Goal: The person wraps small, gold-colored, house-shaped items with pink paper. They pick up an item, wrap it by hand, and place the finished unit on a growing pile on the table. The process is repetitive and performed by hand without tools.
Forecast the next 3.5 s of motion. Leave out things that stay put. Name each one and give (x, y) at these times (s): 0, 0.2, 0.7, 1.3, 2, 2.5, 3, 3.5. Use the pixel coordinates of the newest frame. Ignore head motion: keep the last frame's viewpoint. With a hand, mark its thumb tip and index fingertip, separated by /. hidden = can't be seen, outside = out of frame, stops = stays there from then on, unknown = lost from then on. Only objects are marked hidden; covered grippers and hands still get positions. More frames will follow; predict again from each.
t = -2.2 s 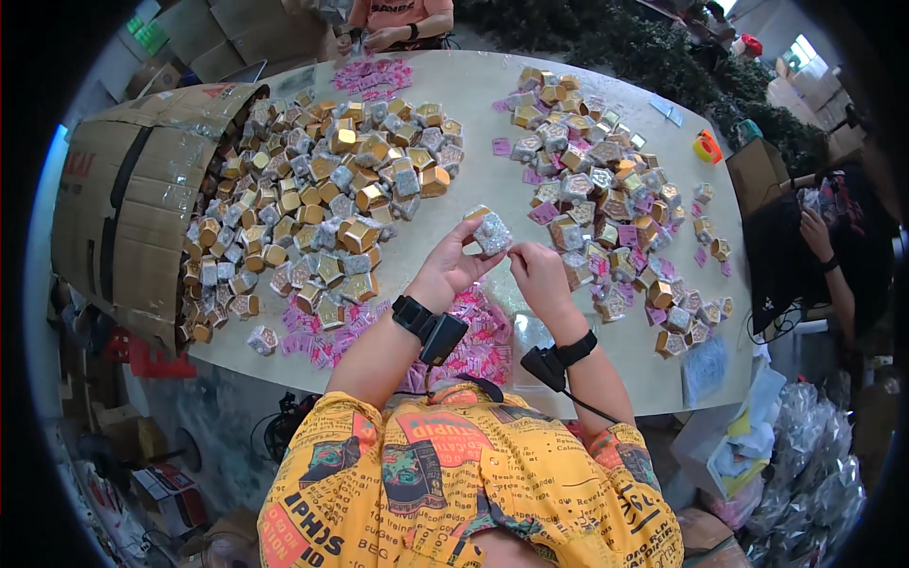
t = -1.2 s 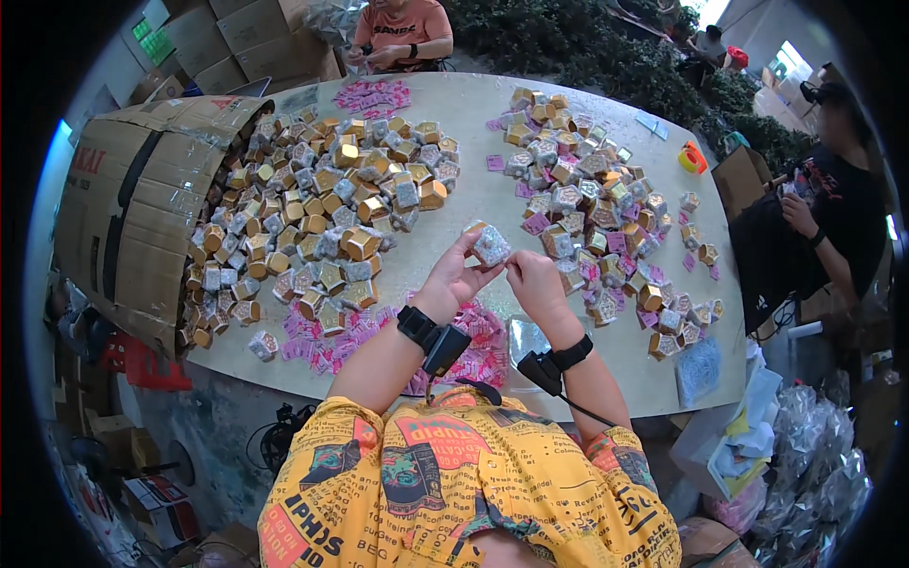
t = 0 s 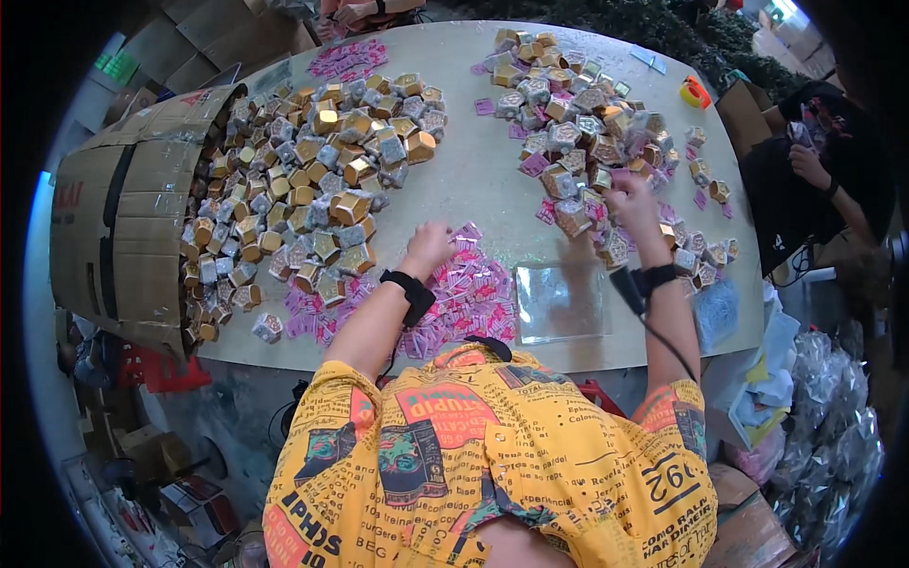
pink paper tag: hidden hidden hidden (469, 242) (468, 245) (510, 254) (498, 258) (494, 275)
left hand: (456, 250)/(445, 226) (464, 263)/(455, 238) (470, 251)/(467, 245) (453, 237)/(457, 238) (470, 244)/(477, 245) (510, 246)/(510, 243) (500, 250)/(506, 243) (486, 259)/(482, 260)
right hand: (608, 189)/(612, 180) (546, 303)/(549, 289) (544, 292)/(545, 288) (549, 290)/(550, 291) (524, 258)/(534, 249) (527, 248)/(525, 243) (518, 246)/(511, 245) (499, 268)/(499, 269)

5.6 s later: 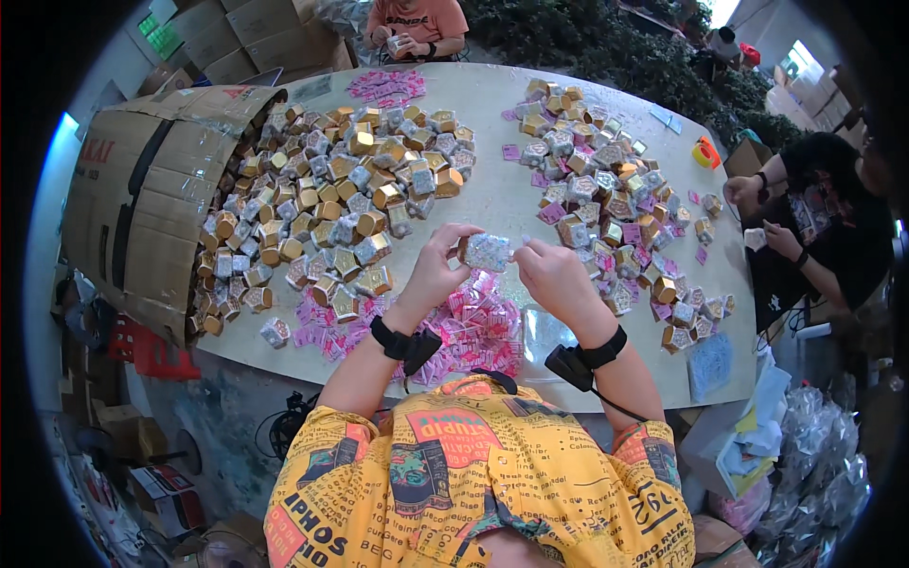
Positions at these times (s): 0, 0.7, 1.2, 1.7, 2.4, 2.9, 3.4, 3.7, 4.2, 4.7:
gold and silver house-shaped ornament: (486, 251) (491, 257) (501, 290) (512, 294) (572, 273) (611, 260) stops
left hand: (473, 263)/(480, 232) (470, 271)/(485, 240) (484, 297)/(502, 272) (495, 303)/(510, 273) (499, 323)/(506, 311) (483, 320)/(485, 314) (486, 309)/(483, 305) (480, 296)/(479, 294) (478, 298)/(479, 296) (491, 320)/(494, 312)
right hand: (522, 267)/(526, 263) (526, 268)/(529, 271) (523, 300)/(529, 305) (542, 292)/(547, 302) (533, 344)/(534, 342) (553, 336)/(553, 329) (545, 322)/(543, 321) (527, 317)/(525, 312) (519, 323)/(516, 315) (507, 320)/(506, 315)

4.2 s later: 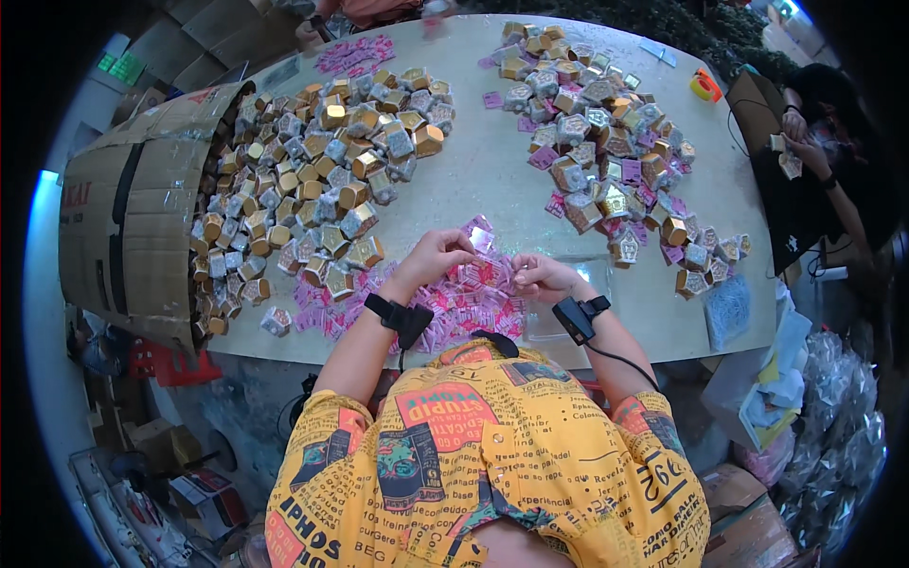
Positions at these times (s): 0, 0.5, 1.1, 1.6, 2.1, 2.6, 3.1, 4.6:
gold and silver house-shaped ornament: (366, 253) (366, 253) (366, 253) (366, 253) (366, 253) (366, 253) (366, 253) (388, 217)
pink paper tag: (483, 261) (491, 276) (488, 267) (458, 263) (458, 278) (463, 285) (474, 275) (465, 241)
left hand: (471, 257)/(471, 256) (485, 280)/(488, 271) (487, 252)/(487, 257) (450, 254)/(450, 259) (443, 284)/(444, 269) (455, 287)/(453, 289) (455, 270)/(452, 262) (386, 224)/(379, 208)
right hand: (517, 279)/(514, 271) (502, 278)/(501, 273) (499, 258)/(493, 250) (466, 250)/(464, 251) (465, 273)/(466, 274) (467, 278)/(468, 281) (472, 267)/(476, 272) (471, 245)/(469, 246)

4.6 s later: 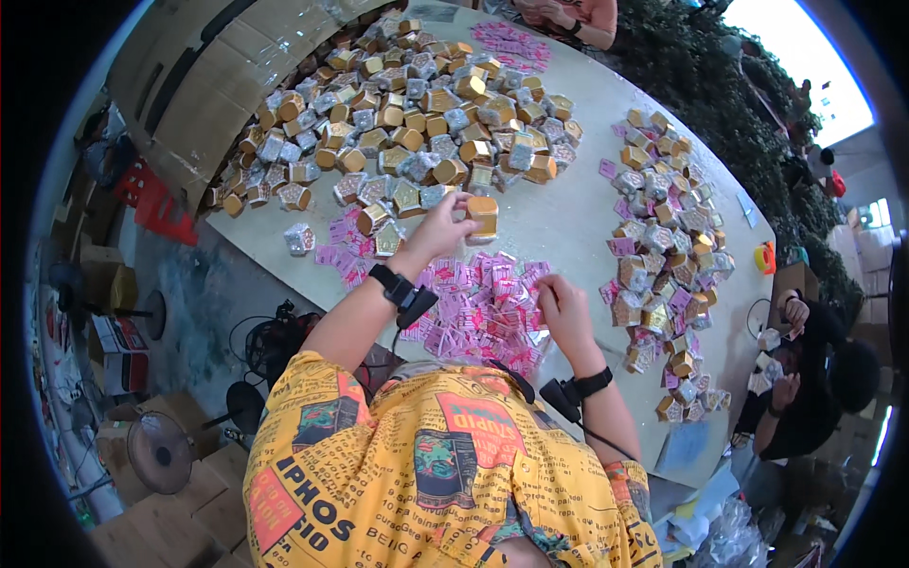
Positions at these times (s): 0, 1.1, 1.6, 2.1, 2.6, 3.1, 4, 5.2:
gold and silver house-shaped ornament: (481, 217) (505, 248) (516, 251) (529, 263) (534, 272) (584, 296) hidden hidden
left hand: (472, 220)/(472, 201) (484, 223)/(495, 239) (499, 230)/(501, 238) (509, 237)/(515, 251) (512, 249)/(517, 261) (524, 256)/(523, 270) (459, 253)/(460, 254) (441, 310)/(443, 279)
right hand: (541, 290)/(538, 289) (526, 277)/(525, 276) (531, 274)/(531, 274) (535, 299)/(533, 293) (530, 297)/(530, 305) (596, 293)/(591, 303) (625, 342)/(623, 328) (623, 366)/(630, 361)

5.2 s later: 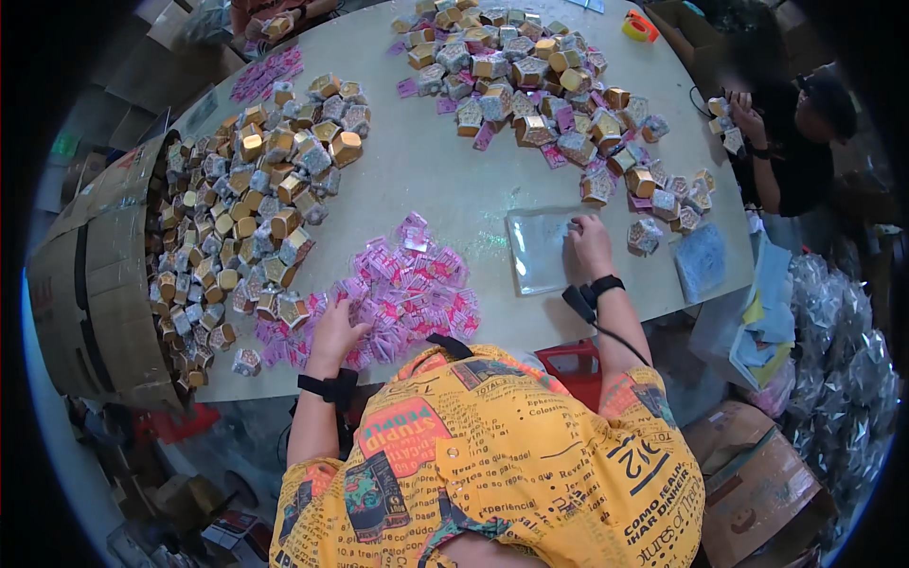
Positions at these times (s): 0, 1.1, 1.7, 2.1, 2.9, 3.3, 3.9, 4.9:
left hand: (365, 327)/(349, 302) (451, 268)/(449, 252) (431, 261)/(427, 241) (423, 258)/(425, 242) (423, 256)/(428, 249) (432, 252)/(437, 240) (434, 253)/(431, 242) (426, 275)/(425, 267)
right hand: (572, 233)/(576, 223) (524, 255)/(530, 254) (533, 256)/(531, 254) (505, 266)/(501, 267) (507, 253)/(506, 254) (478, 259)/(480, 258) (447, 249)/(447, 246) (451, 255)/(450, 261)

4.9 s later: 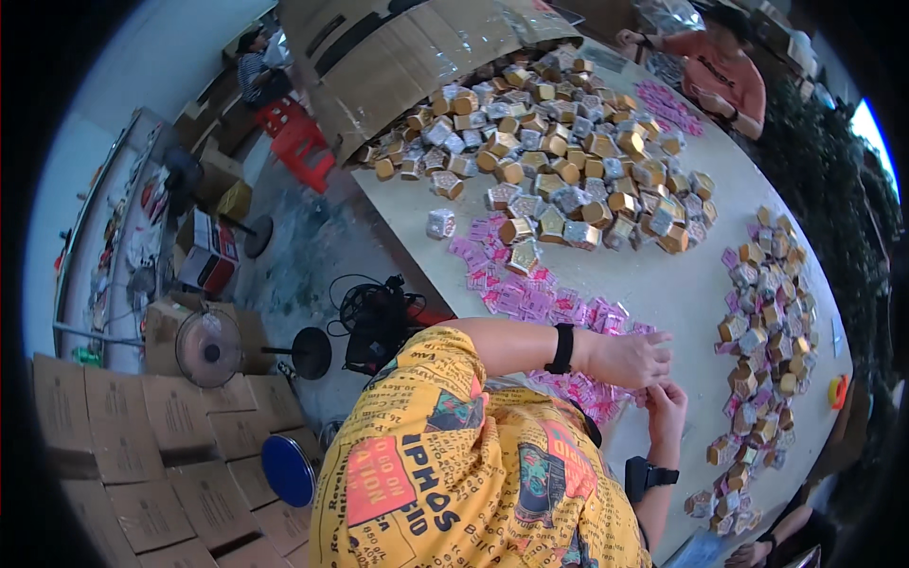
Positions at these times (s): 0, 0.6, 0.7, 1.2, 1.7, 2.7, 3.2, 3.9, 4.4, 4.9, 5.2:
gold and silver house-shaped ornament: (524, 257) (524, 257) (524, 257) (530, 253) (537, 249) (659, 312) (660, 316) (654, 331) (686, 381) hidden hidden
pink paper tag: (642, 390) (636, 366) (631, 368) (641, 372) (644, 370) (682, 325) (679, 329) (655, 357) hidden hidden hidden
left hand: (645, 381)/(649, 377) (623, 374)/(619, 375) (617, 360)/(613, 360) (535, 254)/(531, 238) (538, 254)/(538, 236) (635, 327)/(654, 295) (637, 333)/(659, 306) (630, 344)/(655, 323) (589, 355)/(618, 320) (512, 337)/(506, 316) (542, 335)/(536, 318)
right hand: (652, 384)/(647, 386) (632, 383)/(630, 376) (630, 381)/(629, 375) (634, 386)/(636, 382) (636, 381)/(640, 378) (670, 340)/(676, 337) (668, 344)/(673, 342) (665, 353)/(661, 355) (699, 381)/(698, 382) (658, 433)/(666, 429) (645, 423)/(647, 419)

